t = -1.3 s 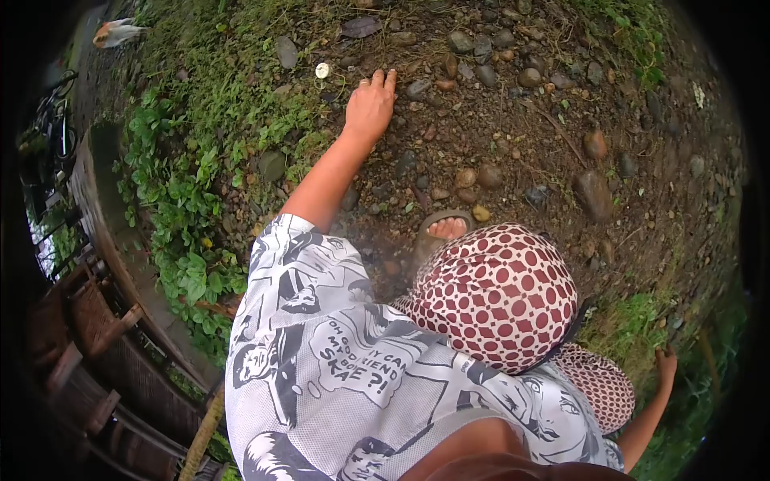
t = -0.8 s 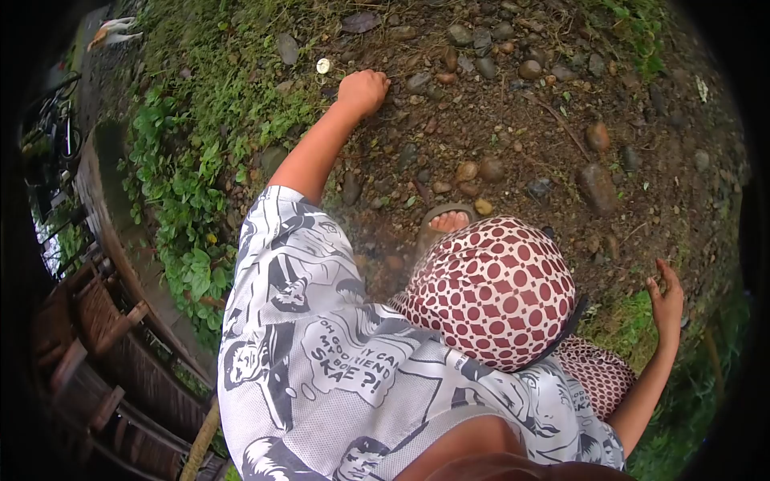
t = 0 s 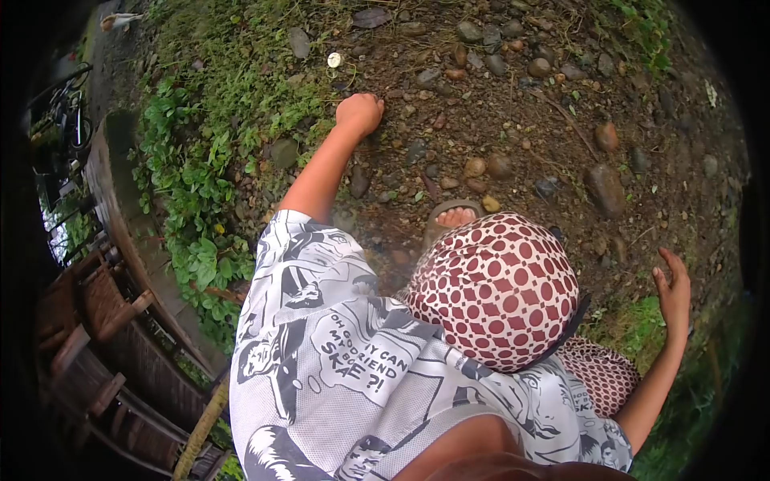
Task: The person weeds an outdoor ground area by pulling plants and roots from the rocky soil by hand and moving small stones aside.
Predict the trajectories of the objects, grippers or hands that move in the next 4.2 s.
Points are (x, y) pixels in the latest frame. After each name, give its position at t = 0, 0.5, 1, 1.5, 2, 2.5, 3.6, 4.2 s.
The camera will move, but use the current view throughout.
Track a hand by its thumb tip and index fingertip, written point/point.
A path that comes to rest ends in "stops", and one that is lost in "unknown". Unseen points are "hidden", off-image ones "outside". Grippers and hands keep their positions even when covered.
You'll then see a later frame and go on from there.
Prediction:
clump of thin green weeds: (375, 106) (351, 131) (362, 140) (358, 104) (324, 94) (324, 102) (382, 144) (340, 139)
left hand: (387, 101)/(370, 108) (357, 130)/(346, 134) (368, 141)/(354, 150) (346, 112)/(356, 96) (324, 101)/(318, 84) (321, 102)/(318, 106) (376, 157)/(374, 154) (344, 147)/(328, 147)

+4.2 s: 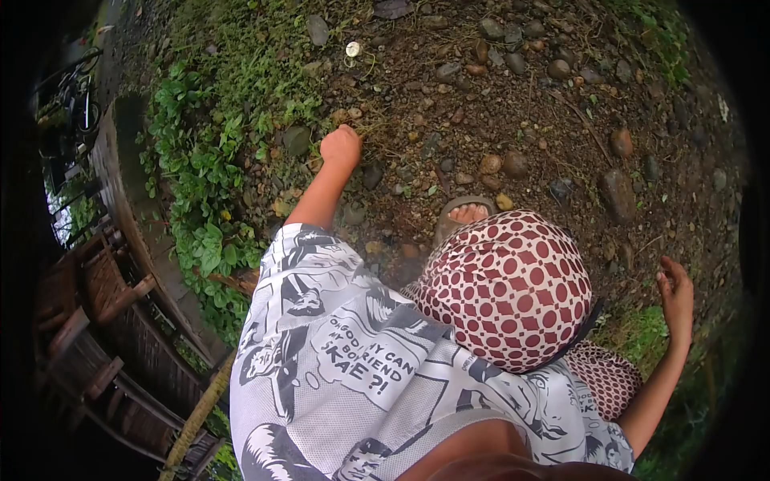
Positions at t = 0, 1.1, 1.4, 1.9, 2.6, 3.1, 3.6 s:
clump of thin green weeds: (355, 129) (375, 196) (360, 180) (383, 235) (331, 165) (406, 207) (382, 135)
left hand: (358, 137)/(342, 137) (369, 209)/(366, 203) (357, 190)/(348, 181) (380, 251)/(381, 238) (332, 169)/(326, 169) (382, 205)/(393, 196) (370, 147)/(370, 144)

